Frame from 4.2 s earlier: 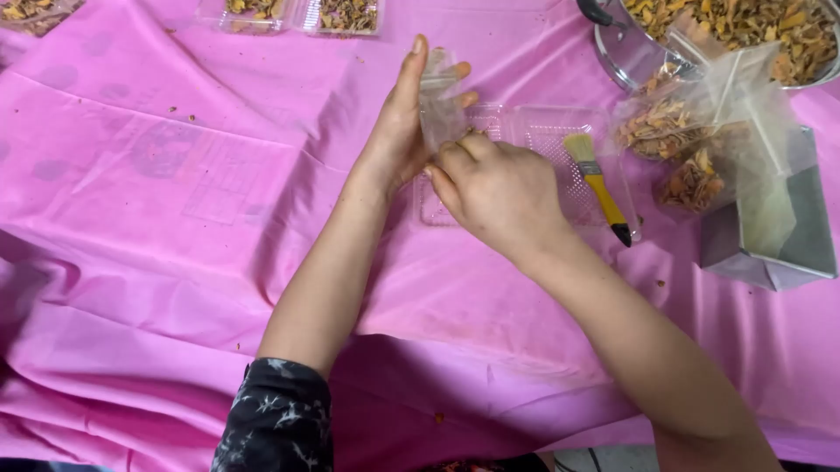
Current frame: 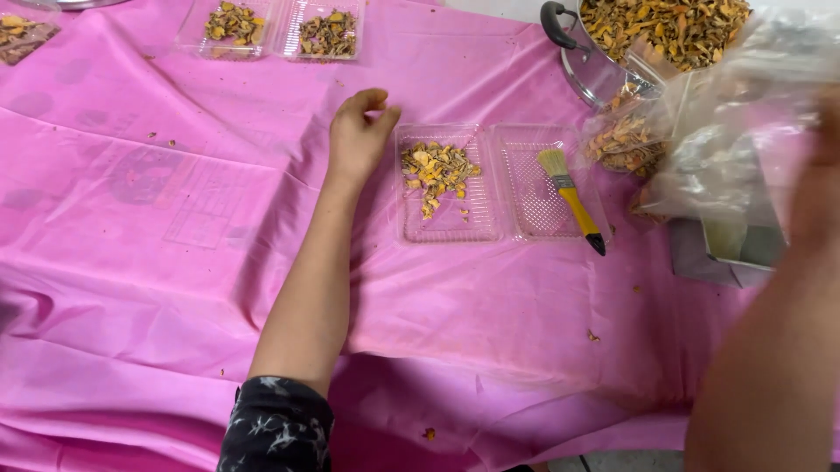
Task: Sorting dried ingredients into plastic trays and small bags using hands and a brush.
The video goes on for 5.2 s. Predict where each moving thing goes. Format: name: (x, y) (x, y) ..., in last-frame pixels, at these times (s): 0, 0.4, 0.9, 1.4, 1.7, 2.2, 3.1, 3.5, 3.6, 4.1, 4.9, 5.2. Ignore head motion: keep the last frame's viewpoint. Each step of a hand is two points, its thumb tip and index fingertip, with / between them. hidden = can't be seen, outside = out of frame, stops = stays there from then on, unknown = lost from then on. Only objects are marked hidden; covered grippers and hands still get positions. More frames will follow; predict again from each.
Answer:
small clear zip bag: (742, 125) (444, 119) (428, 127) (425, 162) (436, 179) (438, 160) (475, 133) (424, 137) (405, 143) (408, 146) (434, 145) (437, 148)
portion of dried yellow-brown pieces: (438, 170) (438, 170) (438, 170) (438, 170) (438, 170) (438, 170) (438, 170) (438, 170) (438, 170) (438, 171) (453, 132) (451, 146)
left hand: (396, 108)/(389, 95) (388, 68)/(479, 81) (399, 76)/(461, 97) (444, 99)/(473, 135) (448, 151)/(486, 147) (433, 143)/(449, 111) (408, 172)/(447, 140) (437, 162)/(457, 139) (432, 140)/(441, 114) (425, 188)/(404, 121) (458, 171)/(417, 124) (464, 178)/(421, 126)
right hand: (778, 94)/(799, 78) (472, 106)/(479, 40) (451, 100)/(447, 59) (462, 127)/(454, 122) (473, 144)/(462, 150) (459, 140)/(452, 142) (495, 124)/(478, 114) (429, 166)/(424, 157) (441, 143)/(436, 118) (437, 188)/(432, 158) (453, 152)/(448, 117) (471, 160)/(441, 129)

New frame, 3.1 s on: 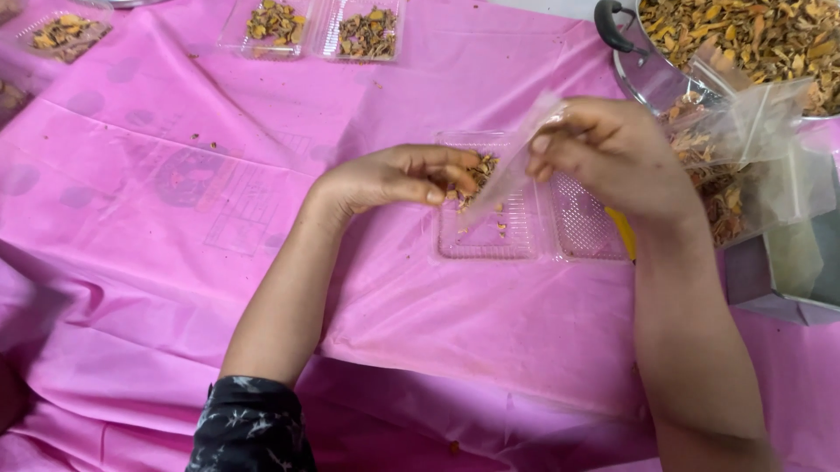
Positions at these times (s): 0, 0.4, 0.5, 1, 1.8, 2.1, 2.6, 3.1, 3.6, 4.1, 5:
small clear zip bag: (514, 157) (460, 159) (440, 164) (441, 159) (467, 158) (470, 161) (474, 167) (452, 145) (437, 140) (438, 146) (461, 160)
portion of dried yellow-brown pieces: (478, 181) (478, 181) (478, 181) (470, 186) (489, 149) (486, 163) (478, 161) (480, 195) (460, 183) (457, 198) (475, 153)
left hand: (442, 196)/(483, 159) (472, 184)/(492, 157) (468, 162)/(478, 132) (456, 203)/(438, 132) (491, 187)/(451, 135) (497, 194)/(454, 137) (506, 199)/(470, 133) (461, 139)/(467, 104) (453, 125)/(450, 95) (459, 185)/(430, 112) (484, 196)/(446, 136)
right hand: (536, 149)/(518, 138) (463, 190)/(459, 181) (478, 167)/(474, 142) (468, 201)/(463, 169) (487, 167)/(483, 130) (505, 176)/(475, 143) (489, 158)/(482, 144) (514, 162)/(501, 121) (487, 199)/(477, 178) (461, 209)/(460, 192) (498, 170)/(471, 128)

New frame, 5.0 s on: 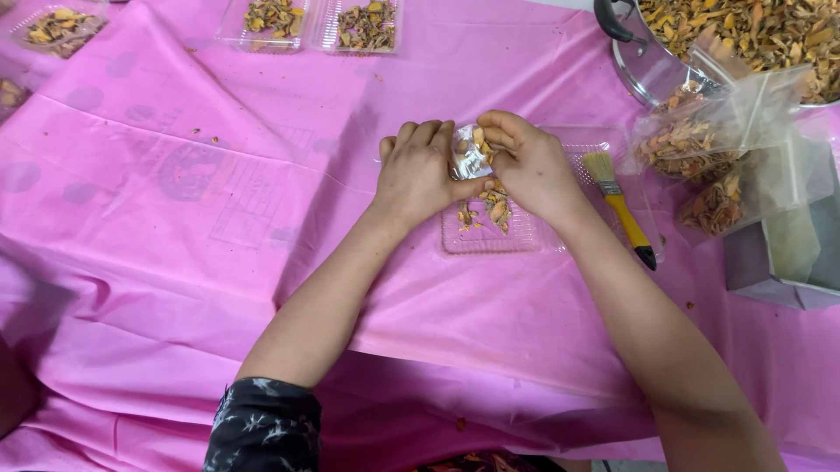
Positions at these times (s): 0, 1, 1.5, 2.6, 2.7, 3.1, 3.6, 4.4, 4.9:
small clear zip bag: (467, 152) (469, 148) (452, 193) (426, 186) (427, 185) (422, 181) (468, 163) (476, 162) (471, 168)
portion of dried yellow-brown pieces: (482, 144) (485, 193) (451, 196) (468, 192) (471, 187) (462, 193) (498, 123) (484, 156) (472, 169)
left hand: (491, 187)/(451, 129) (478, 152)/(490, 126) (474, 161)/(487, 170) (468, 146)/(469, 168) (467, 142)/(473, 166) (463, 148)/(470, 155) (493, 202)/(469, 123) (499, 201)/(470, 127) (499, 197)/(474, 128)
right hand: (504, 162)/(477, 119) (523, 123)/(515, 104) (505, 190)/(468, 152) (480, 201)/(471, 175) (478, 198)/(470, 165) (462, 200)/(452, 179) (481, 140)/(491, 100) (500, 165)/(485, 142) (501, 165)/(471, 162)

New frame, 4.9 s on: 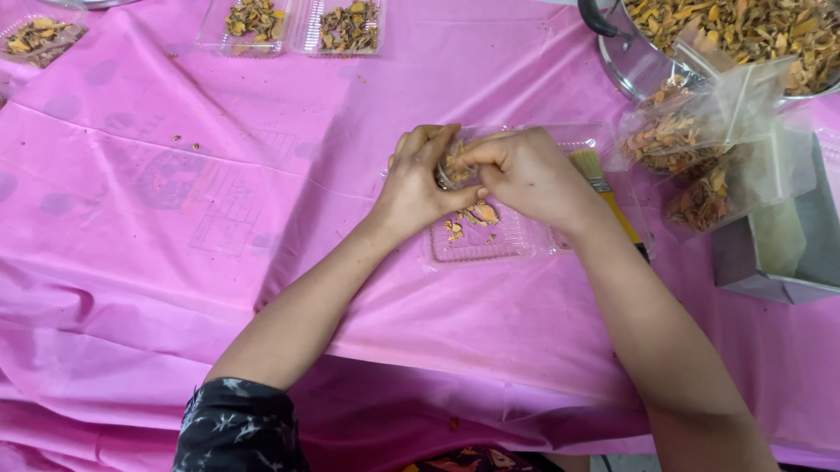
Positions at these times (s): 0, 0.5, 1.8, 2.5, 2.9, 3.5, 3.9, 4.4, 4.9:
small clear zip bag: (454, 167) (454, 159) (417, 171) (393, 183) (395, 183) (392, 181) (417, 141) (443, 157) (443, 159)
portion of dried yellow-brown pieces: (457, 167) (455, 156) (415, 178) (394, 182) (396, 184) (393, 181) (458, 188) (452, 138) (445, 162)
left hand: (485, 195)/(457, 125) (483, 193)/(474, 128) (430, 142)/(459, 120) (442, 128)/(437, 148) (442, 128)/(440, 152) (434, 121)/(430, 147) (445, 171)/(420, 110) (480, 195)/(455, 121) (480, 191)/(463, 122)
right hand: (483, 163)/(452, 160) (482, 151)/(470, 138) (495, 172)/(474, 112) (481, 177)/(470, 152) (448, 209)/(444, 152) (446, 222)/(430, 196) (463, 203)/(451, 194) (454, 155)/(453, 122) (473, 149)/(446, 135)

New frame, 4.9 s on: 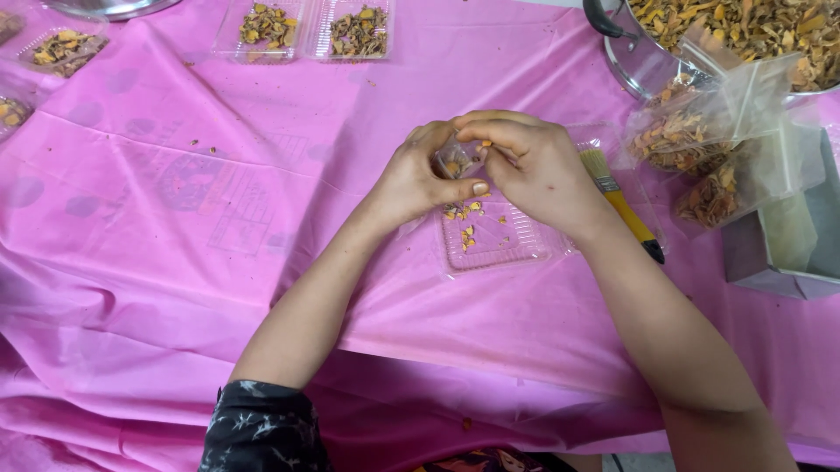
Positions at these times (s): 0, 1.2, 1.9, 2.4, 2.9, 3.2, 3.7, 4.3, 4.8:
small clear zip bag: (453, 161) (406, 174) (415, 178) (414, 176) (415, 175) (413, 175) (417, 175) (409, 168) (428, 195)
portion of dried yellow-brown pieces: (454, 164) (405, 176) (413, 181) (413, 178) (414, 176) (412, 177) (416, 176) (405, 175) (430, 195)
left hand: (489, 192)/(471, 125) (428, 118)/(443, 133) (436, 120)/(443, 143) (433, 113)/(438, 138) (427, 114)/(434, 137) (427, 113)/(434, 136) (428, 112)/(435, 136) (429, 140)/(439, 114) (449, 186)/(474, 153)
right hand: (482, 151)/(456, 137) (473, 187)/(452, 159) (465, 214)/(455, 204) (484, 228)/(458, 195) (490, 222)/(467, 217) (503, 235)/(491, 225) (462, 246)/(444, 195) (479, 193)/(462, 193) (472, 161)/(459, 145)

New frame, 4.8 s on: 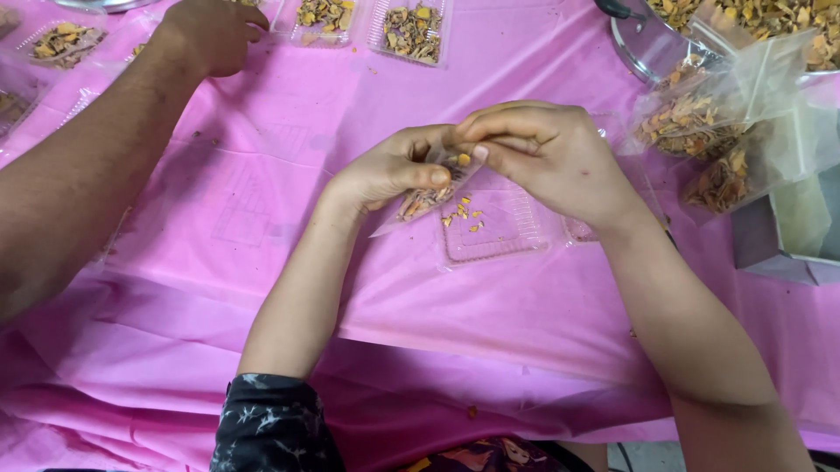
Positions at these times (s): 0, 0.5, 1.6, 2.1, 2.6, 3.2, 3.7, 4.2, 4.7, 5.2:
small clear zip bag: (430, 187) (412, 172) (418, 169) (418, 170) (416, 169) (415, 168) (411, 178) stops
portion of dried yellow-brown pieces: (433, 187) (412, 174) (417, 170) (417, 171) (415, 170) (415, 169) (410, 182) stops
left hand: (452, 177)/(477, 144) (433, 114)/(446, 133) (432, 109)/(439, 133) (433, 110)/(440, 134) (427, 107)/(434, 130) (437, 110)/(443, 136) (436, 149)/(445, 146) (419, 175)/(452, 139) (437, 134)/(451, 150) (438, 152)/(458, 150)
right hand: (475, 152)/(462, 136) (470, 218)/(459, 195) (493, 207)/(477, 194) (459, 218)/(446, 194) (471, 207)/(467, 204) (460, 228)/(457, 223) (486, 187)/(473, 184) (442, 148)/(427, 142) (455, 225)/(453, 214) (463, 143)/(454, 136)

